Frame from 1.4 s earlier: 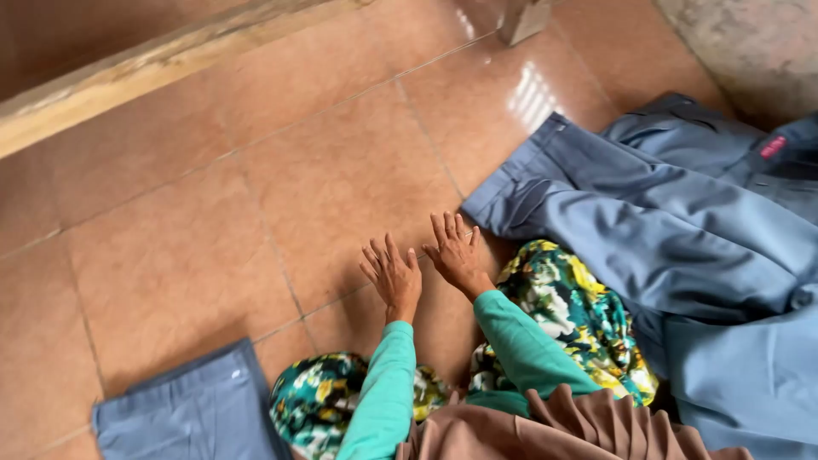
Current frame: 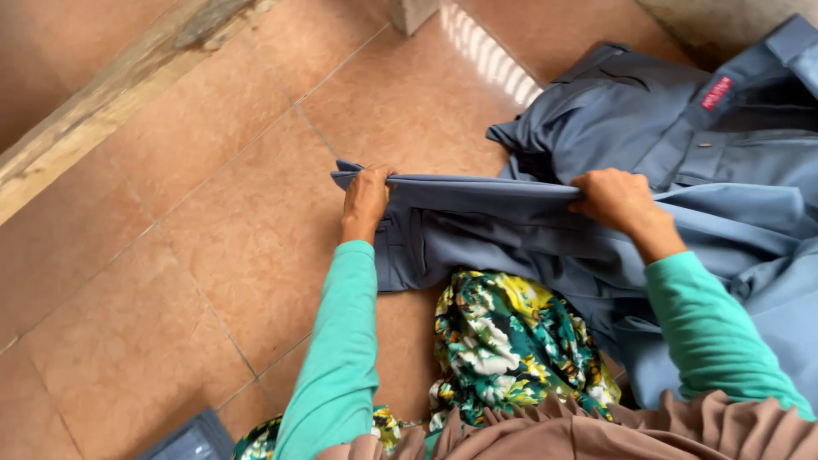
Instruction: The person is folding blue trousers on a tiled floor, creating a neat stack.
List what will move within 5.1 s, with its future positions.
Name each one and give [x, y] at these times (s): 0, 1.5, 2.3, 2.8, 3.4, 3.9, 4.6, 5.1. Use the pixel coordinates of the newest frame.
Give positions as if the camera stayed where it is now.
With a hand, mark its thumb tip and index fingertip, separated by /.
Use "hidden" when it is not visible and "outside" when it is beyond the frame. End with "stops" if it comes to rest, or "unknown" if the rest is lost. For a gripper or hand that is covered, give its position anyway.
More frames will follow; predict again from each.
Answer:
blue trousers: [537, 230] [282, 316] [181, 376] [117, 406] [285, 323] [276, 326] stops
left hand: [388, 182]/[397, 177] [307, 301]/[347, 301] [99, 413]/[136, 389] outside/[47, 426] [269, 376]/[269, 380] [326, 367]/[319, 358] [321, 363]/[311, 353] [301, 367]/[286, 352]
right hand: [570, 208]/[578, 193] [351, 313]/[346, 306] [387, 288]/[383, 284] [391, 229]/[381, 230] [432, 263]/[439, 238] [437, 269]/[444, 259] [413, 266]/[429, 261] [384, 230]/[402, 224]

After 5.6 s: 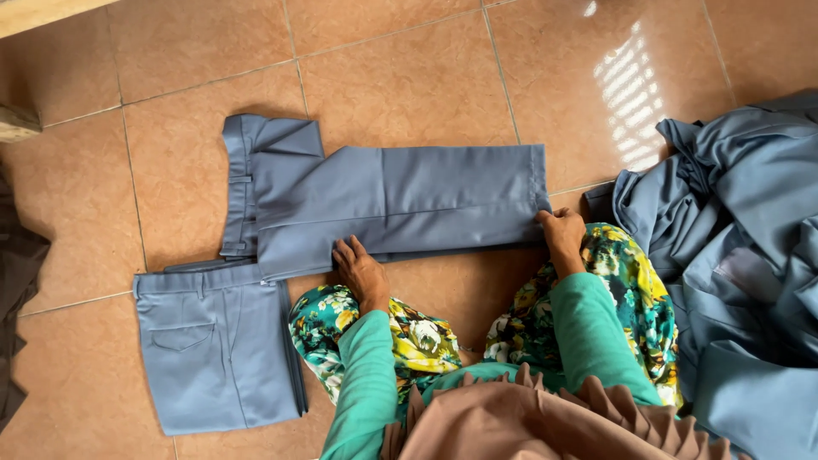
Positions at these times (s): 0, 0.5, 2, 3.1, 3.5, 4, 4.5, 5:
blue trousers: [381, 202] [381, 202] [393, 197] [432, 187] [433, 187] [428, 206] [383, 194] [446, 203]
left hand: [361, 257]/[350, 236] [375, 247]/[373, 227] [389, 235]/[376, 229] [368, 214]/[367, 230] [381, 239]/[352, 236] [398, 256]/[398, 256] [462, 206]/[424, 173] [430, 255]/[433, 269]
right hand: [538, 215]/[549, 218] [512, 211]/[534, 208] [528, 229]/[551, 206] [419, 225]/[424, 192] [465, 270]/[474, 227] [485, 274]/[482, 225] [436, 264]/[434, 247] [468, 260]/[460, 263]

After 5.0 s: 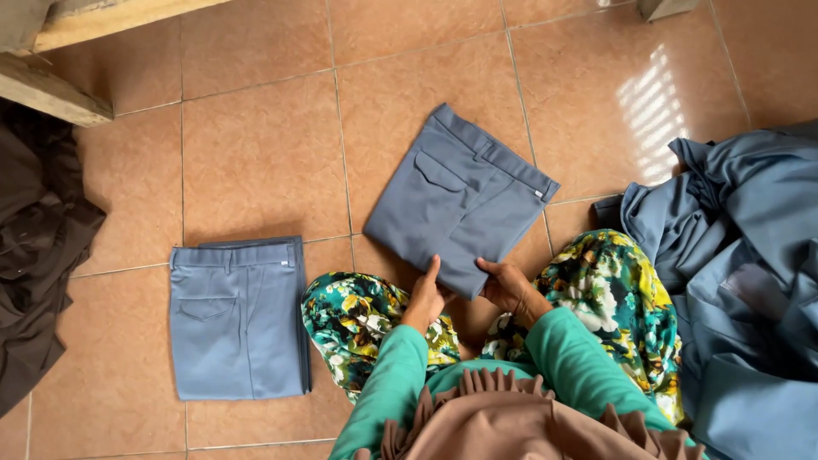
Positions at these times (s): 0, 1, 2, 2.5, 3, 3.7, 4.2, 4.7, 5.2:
blue trousers: [460, 202] [254, 248] [246, 312] [293, 246] stops
blue trousers with red inner label: [767, 249] [767, 249] [767, 249] [767, 249] [767, 249] [767, 249] [767, 249] outside outside
left hand: [440, 247]/[444, 265] [209, 310]/[187, 303] [264, 375]/[231, 397] [258, 309]/[219, 309] [320, 246]/[290, 236] [430, 213]/[409, 192] [575, 215]/[565, 182] [738, 297]/[744, 262] [761, 219]/[729, 215]
right hand: [477, 257]/[470, 263] [305, 161]/[309, 140] [308, 245]/[316, 217] [284, 278]/[263, 252] [353, 233]/[353, 200] [461, 211]/[478, 180] [592, 209]/[624, 183] [801, 284]/outside [703, 251]/[722, 230]

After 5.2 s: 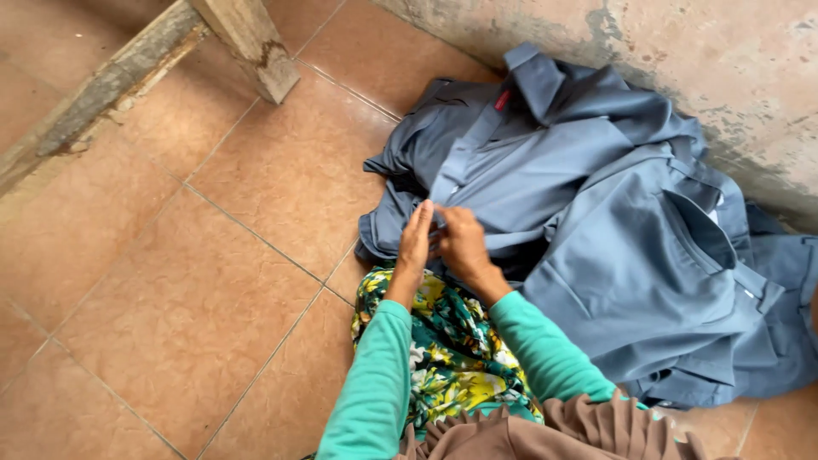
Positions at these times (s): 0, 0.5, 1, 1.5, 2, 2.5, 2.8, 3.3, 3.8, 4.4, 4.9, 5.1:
blue trousers with red inner label: [537, 160] [513, 167] [488, 165] [480, 170] [464, 166] [482, 175] [488, 173] [435, 184] [373, 215] [365, 223] [250, 262] [307, 291]
left hand: [431, 199]/[428, 199] [364, 266]/[355, 255] [361, 220]/[359, 199] [352, 222]/[355, 199] [330, 204]/[328, 191] [369, 226]/[360, 198] [356, 213]/[342, 200] [297, 201]/[285, 184] [207, 261]/[195, 252] [217, 272]/[205, 261] [92, 328]/[94, 324] [171, 412]/[172, 404]
right hand: [441, 231]/[434, 211] [386, 201]/[374, 190] [436, 125]/[432, 97] [434, 121]/[446, 120] [365, 167]/[361, 163] [373, 200]/[374, 195] [419, 214]/[397, 193] [410, 203]/[402, 185] [361, 234]/[354, 233] [396, 202]/[400, 203] [291, 222]/[270, 216] [321, 307]/[320, 306]

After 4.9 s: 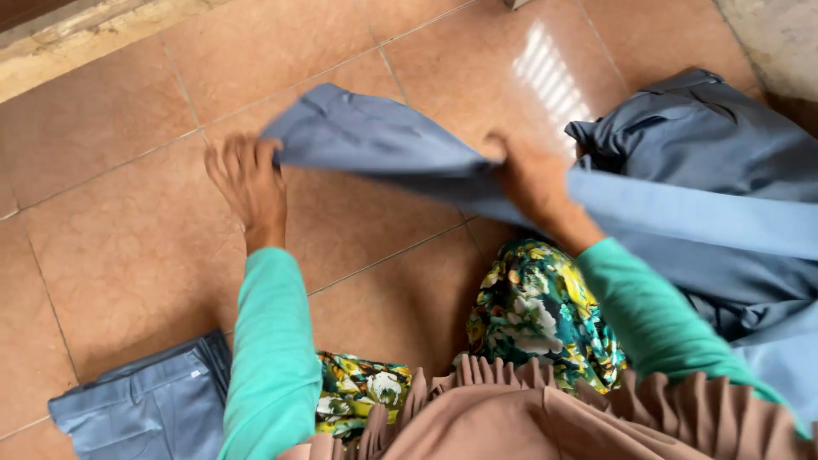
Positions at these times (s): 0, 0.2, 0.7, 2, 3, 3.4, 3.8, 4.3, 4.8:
blue trousers with red inner label: [511, 185] [478, 226] [373, 226] [234, 277] [311, 260] [312, 261] [310, 261] [317, 264] [319, 260]
left hand: [268, 149]/[275, 148] [272, 256]/[277, 250] [156, 306]/[137, 288] [114, 285]/[140, 268] [214, 328]/[220, 335] [327, 319]/[323, 308] [321, 310]/[316, 308] [326, 325]/[322, 323] [326, 309]/[316, 289]
right hand: [503, 151]/[495, 135] [449, 241]/[448, 240] [380, 241]/[381, 240] [411, 354]/[403, 340] [461, 274]/[455, 263] [464, 259]/[481, 238] [466, 251]/[476, 236] [467, 270]/[479, 244] [452, 251]/[467, 240]

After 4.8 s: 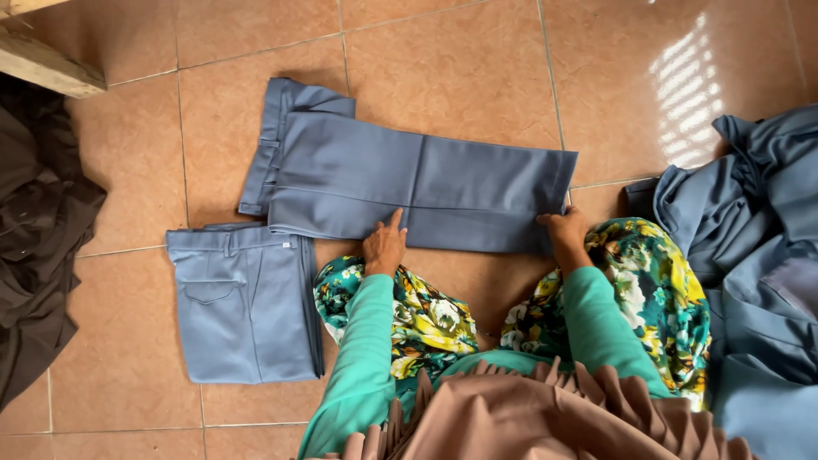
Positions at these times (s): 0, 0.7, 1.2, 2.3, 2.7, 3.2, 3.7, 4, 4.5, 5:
blue trousers with red inner label: [409, 185] [492, 170] [435, 168] [496, 182] [470, 182] [482, 177] [475, 192] [424, 213] [439, 179] [459, 189]
left hand: [404, 230]/[399, 210] [590, 220]/[590, 196] [432, 190]/[421, 192] [531, 271]/[519, 238] [520, 280]/[513, 275] [421, 220]/[399, 209] [436, 233]/[433, 235] [399, 248]/[396, 249] [499, 195]/[488, 167] [448, 242]/[444, 246]
right hand: [537, 217]/[555, 211] [697, 132]/[713, 99] [506, 185]/[516, 159] [586, 172]/[599, 146] [456, 232]/[475, 197] [502, 248]/[509, 202] [505, 273]/[510, 216] [508, 270]/[484, 230] [472, 256]/[478, 241] [492, 255]/[492, 243]

